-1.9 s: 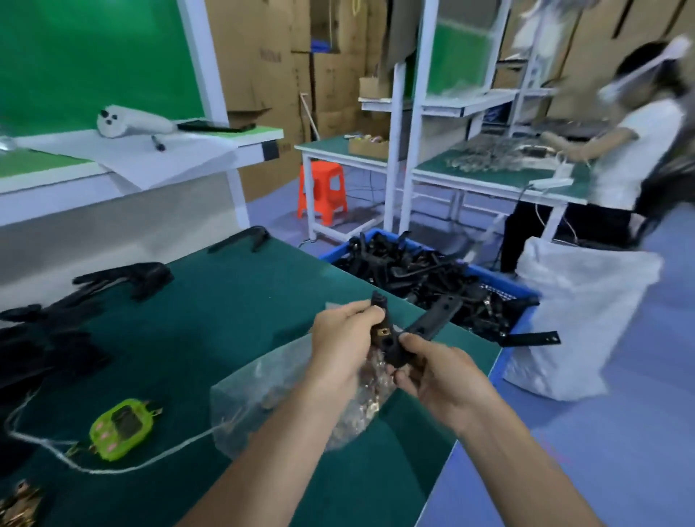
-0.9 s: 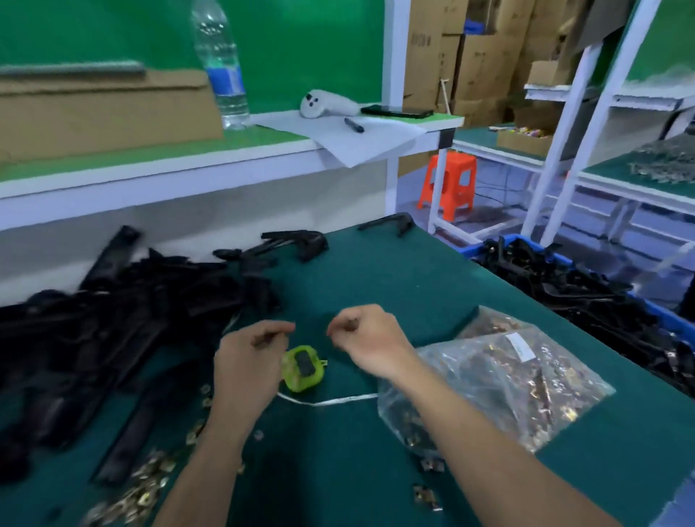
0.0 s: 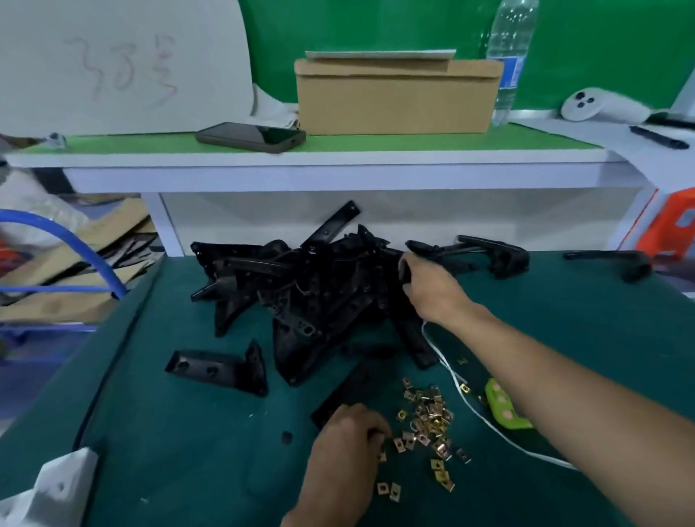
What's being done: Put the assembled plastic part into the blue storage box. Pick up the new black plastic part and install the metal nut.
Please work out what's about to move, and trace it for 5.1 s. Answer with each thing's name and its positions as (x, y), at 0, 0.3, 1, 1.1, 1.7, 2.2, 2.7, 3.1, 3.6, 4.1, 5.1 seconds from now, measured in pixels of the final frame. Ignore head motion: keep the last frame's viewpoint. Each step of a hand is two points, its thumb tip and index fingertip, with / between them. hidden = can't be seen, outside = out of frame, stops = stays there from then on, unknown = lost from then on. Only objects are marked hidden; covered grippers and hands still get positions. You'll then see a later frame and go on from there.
black plastic bracket: (406, 313) (467, 343) (501, 518) (501, 522) outside (457, 505) (448, 500) (452, 502) (431, 503) outside (455, 516)
metal clip nut: hidden hidden (415, 432) (419, 435) (423, 455) (416, 448) (428, 448) (441, 469) (416, 472) (391, 501) (446, 488)
left hand: (377, 424)/(393, 427) (386, 419)/(393, 411) (408, 434)/(429, 427) (407, 437)/(432, 427) (427, 449)/(423, 440) (413, 448)/(420, 428) (425, 450)/(429, 436) (436, 468)/(442, 456) (409, 478)/(421, 468) (385, 513)/(393, 510) (439, 490)/(447, 463)
right hand: (414, 285)/(403, 276) (465, 282)/(466, 290) (514, 446)/(511, 465) (522, 457)/(528, 472) outside/(474, 509) outside/(444, 514) outside/(479, 524) outside/(477, 521) outside outside/(461, 522) outside/(509, 522)

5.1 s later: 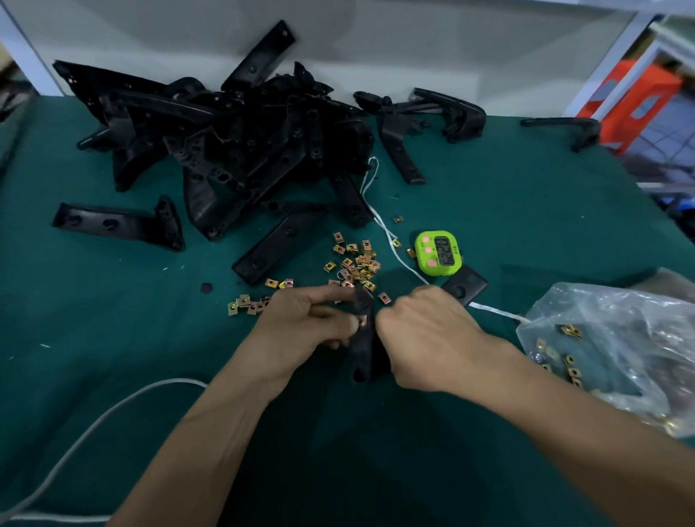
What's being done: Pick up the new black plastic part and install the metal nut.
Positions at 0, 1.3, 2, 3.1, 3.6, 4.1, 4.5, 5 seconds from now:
black plastic bracket: (367, 342) (380, 288) (376, 288) (371, 293) (366, 295) (366, 295) (364, 296) (370, 295)
metal clip nut: (361, 321) (388, 265) (384, 264) (379, 267) (369, 273) stops
metal clip nut: hidden (352, 292) (357, 297) (355, 298) (351, 305) (351, 307) (348, 307) (374, 280)
left hand: (355, 323)/(364, 300) (353, 301)/(350, 281) (353, 301)/(355, 301) (351, 296)/(357, 284) (350, 298)/(352, 294) (350, 296)/(353, 306) (346, 296)/(354, 304) (360, 300)/(367, 293)
right hand: (414, 356)/(412, 341) (391, 317)/(397, 309) (386, 308)/(391, 314) (389, 310)/(394, 312) (388, 311)/(397, 313) (386, 312)/(396, 314) (385, 314)/(397, 315) (381, 318)/(396, 312)

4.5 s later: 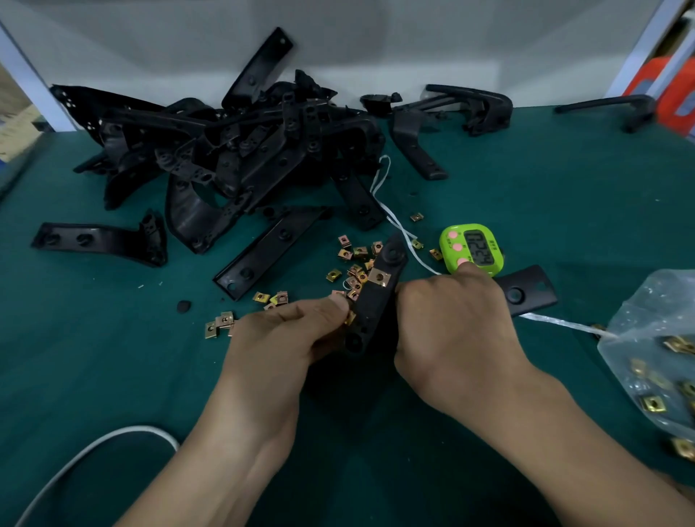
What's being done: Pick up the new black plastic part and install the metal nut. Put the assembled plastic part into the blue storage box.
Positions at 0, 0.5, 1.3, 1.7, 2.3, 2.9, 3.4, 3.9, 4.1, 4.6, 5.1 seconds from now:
black plastic bracket: (375, 306) (381, 302) (506, 244) outside hidden hidden hidden hidden hidden hidden hidden
black plastic bracket: (358, 200) (358, 200) hidden hidden hidden hidden (345, 166) (403, 181) (405, 253) (380, 276) (417, 252)
metal clip nut: (379, 278) (381, 277) (490, 169) hidden hidden hidden hidden hidden hidden hidden hidden
metal clip nut: (350, 317) (382, 276) (439, 202) hidden hidden hidden hidden hidden hidden hidden hidden
left hand: (344, 301)/(359, 314) (365, 308)/(371, 294) (447, 221)/(447, 190) outside outside (390, 198)/(417, 199) (366, 286)/(369, 273) (353, 287)/(360, 263) (334, 285)/(323, 222) (337, 285)/(323, 212) (325, 272)/(345, 249)
right hand: (405, 330)/(420, 328) (402, 337)/(419, 325) (576, 309)/(559, 264) outside outside (443, 195)/(437, 162) (340, 198)/(351, 150) (403, 224)/(423, 246) (412, 295)/(422, 280) (390, 294)/(396, 274) (417, 293)/(411, 268)

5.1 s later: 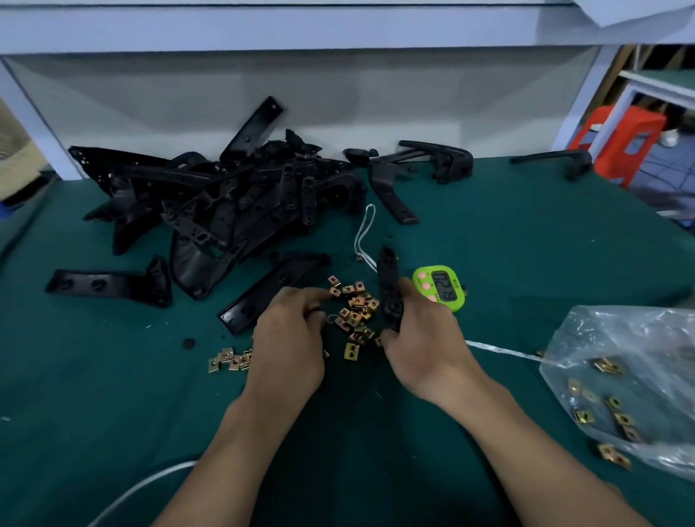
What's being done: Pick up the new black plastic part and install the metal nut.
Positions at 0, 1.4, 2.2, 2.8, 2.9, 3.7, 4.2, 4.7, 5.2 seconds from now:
black plastic bracket: (391, 291) (377, 319) (382, 318) (383, 320) (384, 319) (377, 334) (395, 302) (395, 304) (389, 312)
metal clip nut: hidden (342, 303) (354, 301) (354, 301) (356, 301) (364, 312) (388, 280) (387, 282) (379, 289)
left hand: (314, 309)/(330, 289) (343, 314)/(346, 301) (353, 300)/(368, 313) (351, 297)/(366, 307) (348, 295)/(364, 307) (358, 305)/(367, 318) (354, 351)/(350, 348) (348, 327)/(356, 321) (347, 303)/(368, 307)
right hand: (392, 326)/(386, 305) (408, 332)/(400, 306) (421, 331)/(405, 305) (423, 333)/(402, 304) (417, 331)/(402, 302) (427, 331)/(403, 316) (412, 322)/(411, 300) (412, 324)/(413, 306) (416, 328)/(411, 307)

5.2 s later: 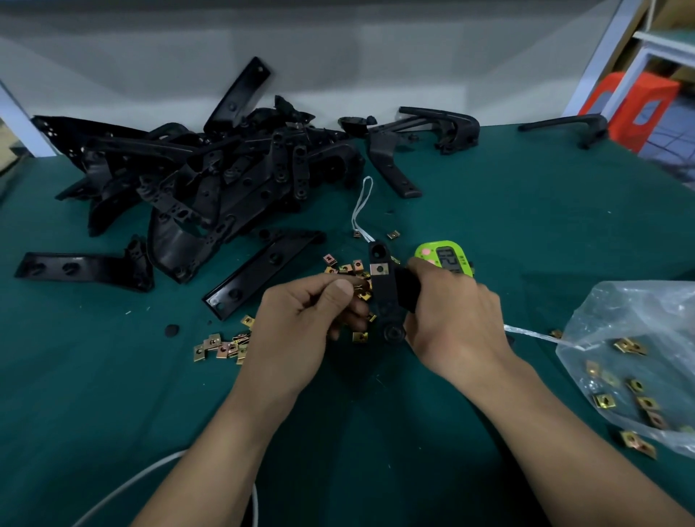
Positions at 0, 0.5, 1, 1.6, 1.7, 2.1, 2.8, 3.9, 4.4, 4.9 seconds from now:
black plastic bracket: (391, 293) (389, 295) (393, 293) (391, 294) (392, 292) (391, 290) (388, 305) (384, 348) (380, 334) (476, 242)
metal clip nut: (379, 268) (376, 274) (382, 270) (376, 273) (376, 271) (376, 265) (373, 276) hidden (357, 318) (442, 231)
metal clip nut: (359, 287) (367, 301) (375, 314) (376, 317) (376, 315) (378, 308) (395, 321) (396, 360) (394, 349) hidden
left hand: (344, 284)/(367, 289) (373, 319)/(384, 306) (366, 316)/(371, 290) (369, 315)/(373, 290) (369, 314)/(368, 290) (374, 310)/(372, 295) (418, 333)/(395, 294) (400, 380)/(413, 341) (402, 366)/(406, 309) (448, 270)/(473, 248)
right hand: (420, 310)/(415, 288) (423, 312)/(411, 283) (421, 311)/(410, 282) (445, 297)/(417, 272) (446, 296)/(418, 272) (430, 306)/(417, 281) (392, 323)/(391, 296) (400, 341)/(402, 332) (393, 334)/(387, 312) (478, 284)/(482, 262)

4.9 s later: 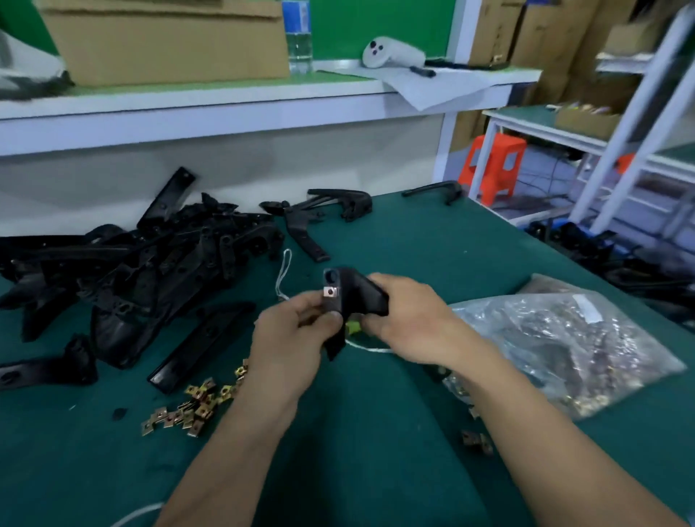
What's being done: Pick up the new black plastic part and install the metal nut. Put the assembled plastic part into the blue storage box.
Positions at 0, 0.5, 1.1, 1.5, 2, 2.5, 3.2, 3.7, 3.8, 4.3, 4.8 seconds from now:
black plastic bracket: (353, 296) outside hidden hidden hidden hidden hidden hidden hidden hidden hidden
black plastic bracket: (301, 234) (301, 234) (301, 234) (301, 234) (301, 234) (306, 232) (311, 298) (320, 383) (315, 381) (298, 368) (314, 358)
metal clip nut: hidden hidden hidden hidden hidden hidden hidden hidden (242, 355) (255, 356) (267, 353)
left hand: (338, 317)/(348, 301) (657, 316)/(667, 314) (605, 226)/(626, 212) (409, 278)/(434, 267) (266, 391)/(272, 370) (260, 362)/(270, 354) (237, 365)/(247, 347) (230, 348)/(235, 343) (239, 352)/(244, 348) (256, 358)/(255, 342) (263, 359)/(268, 344)
right hand: (362, 323)/(362, 308) outside (636, 305)/(617, 296) (469, 292)/(450, 291) (320, 302)/(305, 283) (312, 255)/(322, 243) (336, 320)/(335, 338) (373, 362)/(325, 348) (372, 368)/(314, 335) (269, 402)/(296, 371) (308, 391)/(306, 378)

